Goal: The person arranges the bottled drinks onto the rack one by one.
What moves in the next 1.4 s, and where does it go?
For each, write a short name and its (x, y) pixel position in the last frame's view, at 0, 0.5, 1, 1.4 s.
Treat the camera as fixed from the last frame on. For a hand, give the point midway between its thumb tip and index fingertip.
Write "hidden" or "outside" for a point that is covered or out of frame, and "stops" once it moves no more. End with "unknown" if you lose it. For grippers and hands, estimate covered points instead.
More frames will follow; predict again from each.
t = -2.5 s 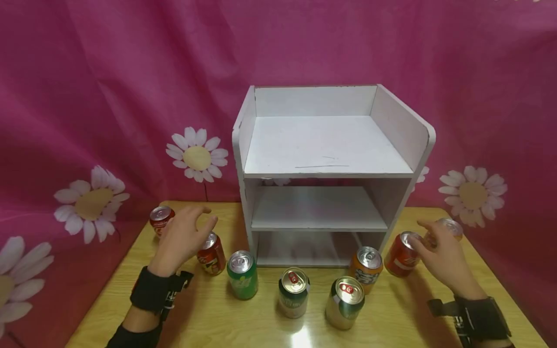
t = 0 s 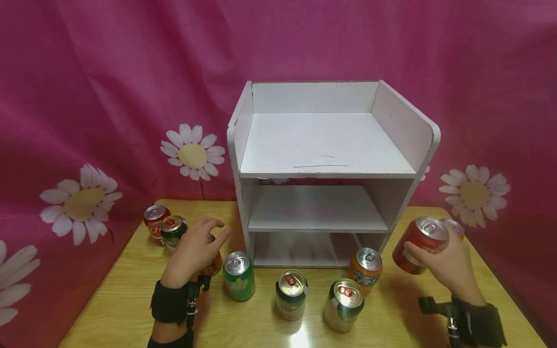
red Coca-Cola can: (420, 245) (422, 223) (412, 183) (389, 157)
right hand: (414, 230) (413, 212) (401, 176) (377, 148)

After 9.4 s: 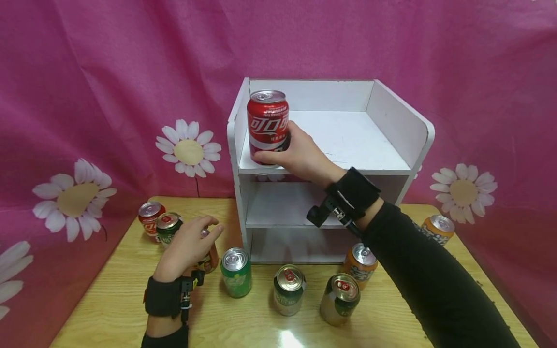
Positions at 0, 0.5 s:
right hand: (266, 142) (282, 137)

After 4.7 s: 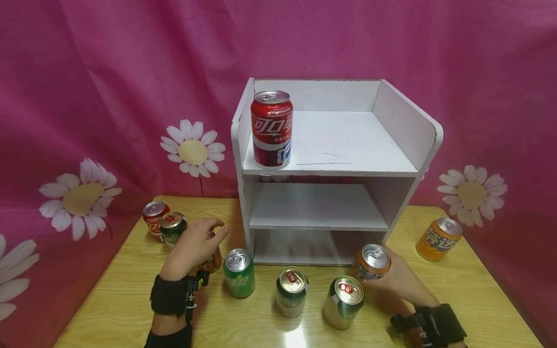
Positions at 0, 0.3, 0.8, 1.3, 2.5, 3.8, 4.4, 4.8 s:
orange Fanta can: (371, 264) (381, 258) (391, 240) (393, 206) (368, 139) (343, 128) (341, 127) (339, 127)
right hand: (362, 262) (373, 251) (383, 232) (384, 199) (358, 126) (337, 131) (333, 137) (332, 140)

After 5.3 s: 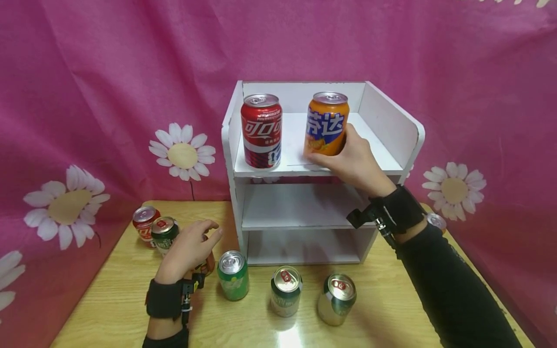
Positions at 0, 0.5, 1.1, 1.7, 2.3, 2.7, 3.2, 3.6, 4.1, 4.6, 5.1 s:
right hand: (320, 143) (318, 143) (317, 145) (315, 148) (314, 146) (315, 145) (341, 146) (354, 195) (342, 253) (334, 285) (330, 293)

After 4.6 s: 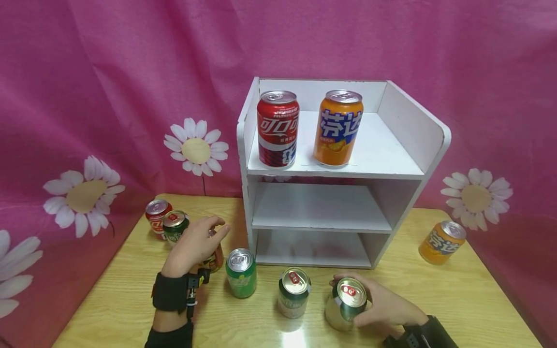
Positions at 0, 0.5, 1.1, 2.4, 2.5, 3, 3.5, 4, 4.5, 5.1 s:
dark green and gold can: (346, 304) (346, 305) (349, 290) (384, 227) (389, 222) (410, 190) (421, 165) (414, 144) (400, 139) (397, 132)
right hand: (344, 290) (340, 298) (342, 287) (372, 216) (376, 210) (395, 180) (405, 157) (399, 134) (392, 130) (391, 130)

